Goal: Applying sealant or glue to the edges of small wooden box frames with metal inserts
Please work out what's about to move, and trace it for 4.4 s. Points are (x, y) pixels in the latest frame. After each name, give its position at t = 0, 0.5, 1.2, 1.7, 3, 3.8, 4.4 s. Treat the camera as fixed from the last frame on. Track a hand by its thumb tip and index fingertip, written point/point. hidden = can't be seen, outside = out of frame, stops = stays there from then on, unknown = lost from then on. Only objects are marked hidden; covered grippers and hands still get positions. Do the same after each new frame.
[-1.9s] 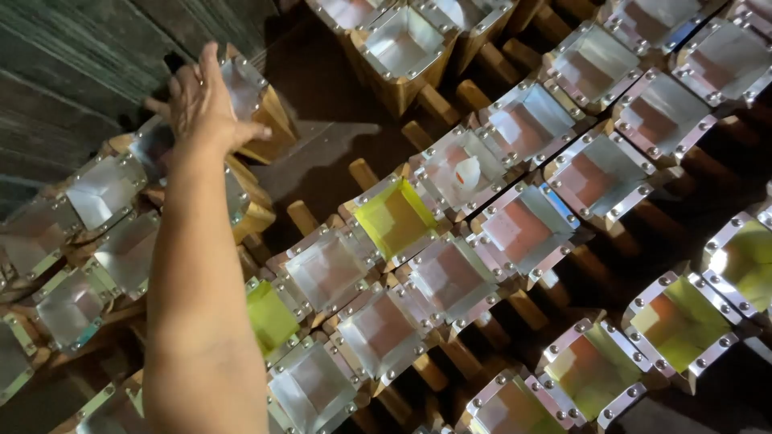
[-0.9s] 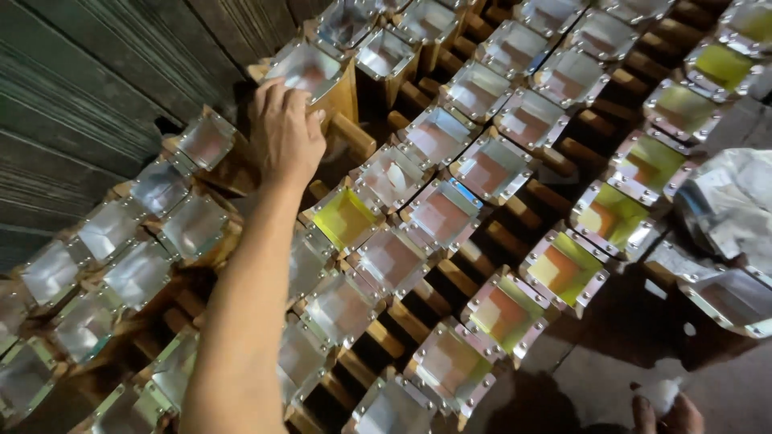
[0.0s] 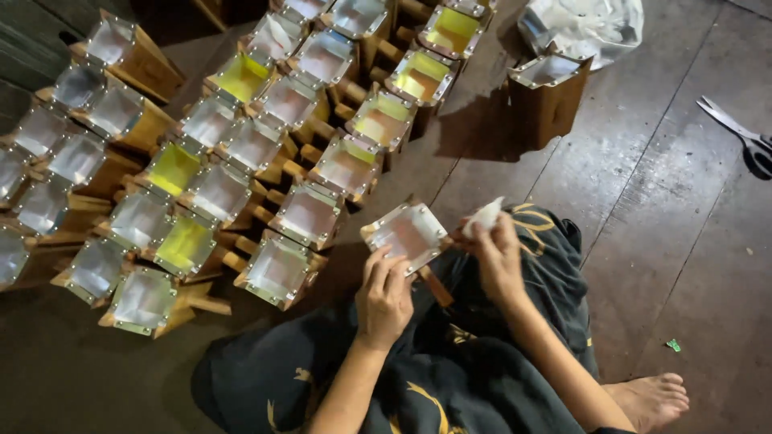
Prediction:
wooden box with metal insert and peg handle: (407, 239) (400, 256) (426, 255) (420, 245) (403, 243) stops
small white glue bottle: (485, 217) (446, 224) (474, 222) (496, 232) (439, 299) (437, 303) (471, 271)
left hand: (417, 272)/(408, 263) (375, 279)/(361, 273) (415, 269)/(380, 257) (415, 276)/(374, 257) (417, 284)/(380, 269) (423, 287)/(389, 273) (414, 283)/(378, 268)
right hand: (479, 222)/(479, 216) (436, 231)/(435, 222) (468, 227)/(465, 220) (486, 237)/(493, 220) (440, 300)/(435, 292) (436, 302)/(430, 296) (470, 274)/(468, 259)

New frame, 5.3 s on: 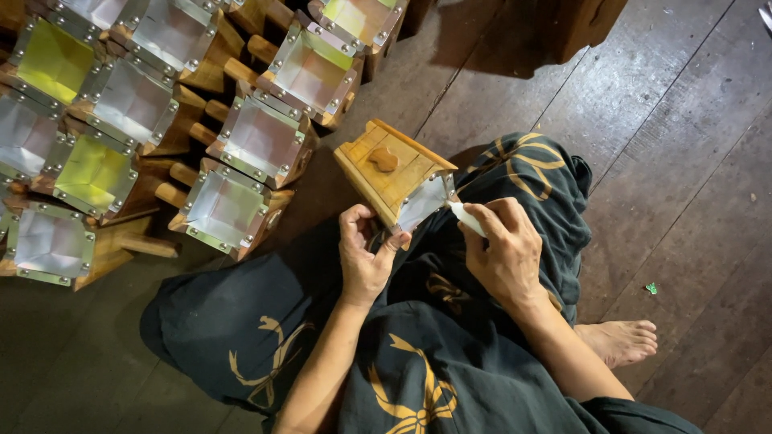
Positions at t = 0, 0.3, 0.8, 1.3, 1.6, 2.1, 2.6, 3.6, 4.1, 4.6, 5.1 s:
wooden box with metal insert and peg handle: (396, 178) (397, 178) (397, 180) (381, 260) (387, 255) (384, 250) (384, 248) (376, 248) (377, 250) (376, 248) (368, 250)
small white glue bottle: (468, 218) (467, 218) (494, 197) (475, 202) (429, 213) (418, 210) (412, 208) (403, 210) (397, 209) (399, 207) hidden
left hand: (412, 234)/(372, 214) (413, 234)/(373, 215) (398, 214)/(353, 180) (367, 212)/(371, 203) (383, 206)/(385, 212) (377, 199)/(379, 207) (380, 198)/(383, 208) (351, 202)/(358, 216) (346, 205)/(357, 212) (350, 202)/(361, 208) (354, 201)/(361, 215)
right hand: (467, 218)/(465, 207) (466, 218)/(464, 207) (490, 200)/(498, 184) (476, 205)/(482, 188) (436, 215)/(426, 206) (425, 208)/(412, 210) (419, 206)/(414, 209) (413, 233)/(407, 216) (404, 225)/(403, 217) (410, 215)/(401, 214) (398, 230)/(374, 230)

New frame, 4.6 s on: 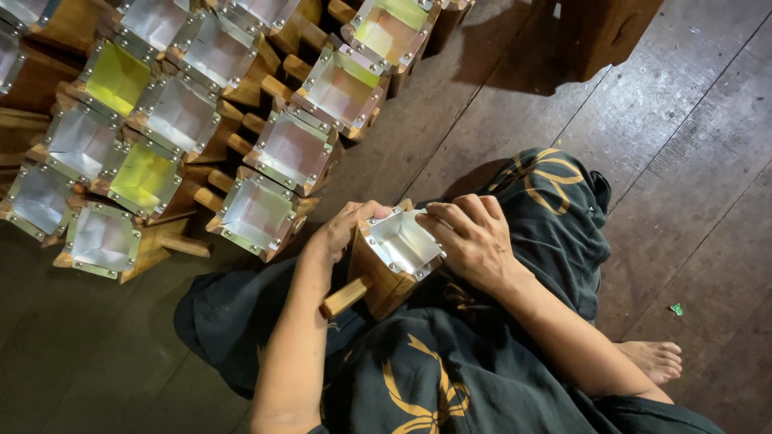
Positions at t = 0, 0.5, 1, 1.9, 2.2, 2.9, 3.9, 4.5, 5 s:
wooden box with metal insert and peg handle: (396, 256) (388, 257) (387, 255) (407, 226) (406, 228) (402, 232) stops
small white glue bottle: (420, 217) hidden hidden (491, 221) (462, 219) (456, 215) (465, 245) (460, 254) (458, 252)
left hand: (372, 211)/(382, 217) (376, 210)/(382, 223) (381, 206)/(380, 225) (414, 220)/(395, 191) (413, 220)/(393, 195) (415, 225)/(398, 196) stops
right hand: (430, 225)/(422, 223) (419, 238)/(396, 238) (413, 243)/(394, 237) (493, 224)/(492, 213) (464, 218)/(458, 212) (454, 215)/(453, 213) (471, 248)/(466, 242) (460, 256)/(459, 258) (460, 254)/(461, 256)

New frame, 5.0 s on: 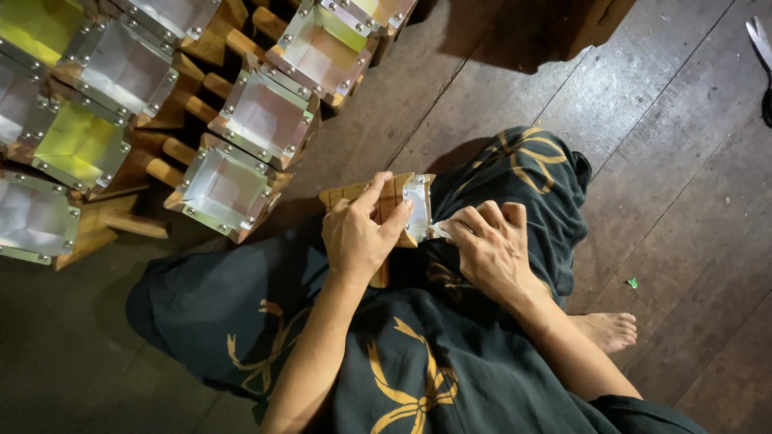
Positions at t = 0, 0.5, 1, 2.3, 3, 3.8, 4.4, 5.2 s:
wooden box with metal insert and peg handle: (386, 211) (387, 210) (386, 209) (375, 226) (382, 226) (387, 221) (375, 214) (380, 234)
small white glue bottle: (446, 230) (452, 200) (441, 191) (388, 285) (437, 214) (482, 150) (432, 139) (428, 142)
left hand: (407, 206)/(386, 175) (403, 207)/(383, 175) (405, 204)/(384, 173) (341, 255)/(326, 226) (352, 256)/(336, 227) (364, 252)/(325, 233) (350, 251)/(323, 229) (372, 274)/(331, 243)
right hand: (448, 233)/(449, 235) (456, 203)/(451, 195) (439, 190)/(441, 191) (400, 284)/(391, 282) (401, 280)/(390, 285) (469, 166)/(483, 143) (450, 155)/(445, 116) (402, 195)/(408, 191)

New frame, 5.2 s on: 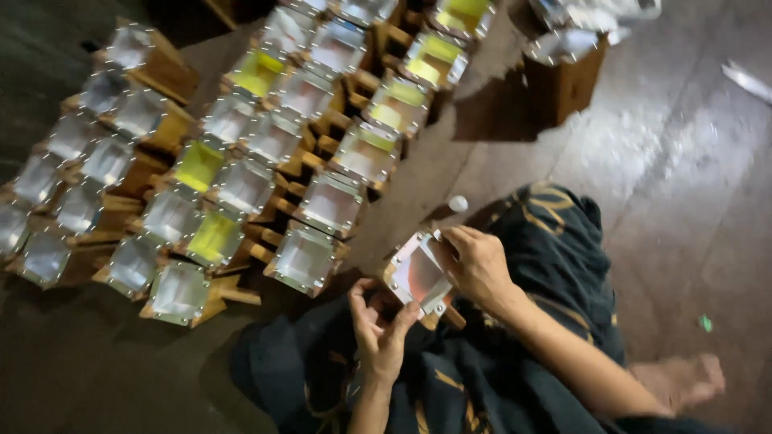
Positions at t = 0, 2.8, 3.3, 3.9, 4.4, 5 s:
wooden box with metal insert and peg handle: (420, 275) (175, 69) stops
wooden box with metal insert and peg handle: (564, 66) (564, 66) (564, 66) (580, 71) (506, 223) (432, 293)
left hand: (415, 304)/(382, 283) (224, 332)/(231, 319) unknown
right hand: (432, 241)/(437, 238) (158, 87)/(156, 42) (392, 78)/(389, 47) (588, 83)/(611, 68) (524, 242)/(538, 210) (454, 311)/(471, 294)

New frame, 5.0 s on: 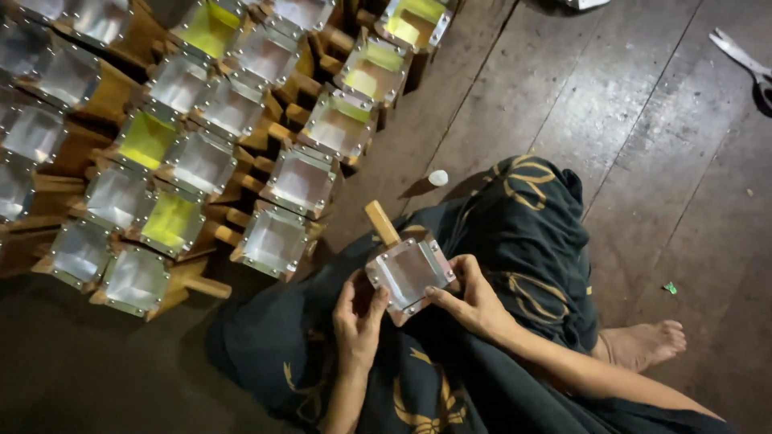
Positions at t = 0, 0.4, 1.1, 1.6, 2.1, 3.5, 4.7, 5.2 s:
wooden box with metal insert and peg handle: (409, 275) (404, 275) (402, 281) (398, 269) (402, 259) (397, 234) (405, 240) (407, 229)
small white glue bottle: (438, 178) (438, 178) (438, 178) (438, 178) (437, 182) (445, 286) (439, 283) (473, 264)
left hand: (382, 290)/(370, 270) (382, 295)/(364, 275) (381, 296)/(357, 294) (383, 292)/(353, 278) (395, 290)/(359, 279) (406, 275)/(369, 280) (414, 268)/(377, 268) (415, 268)/(378, 270)
right hand: (432, 293)/(448, 275) (420, 267)/(422, 242) (415, 276)/(417, 246) (461, 200)/(466, 177) (431, 191)/(430, 172) (449, 292)/(444, 277) (429, 293)/(433, 275) (473, 277)/(473, 246)

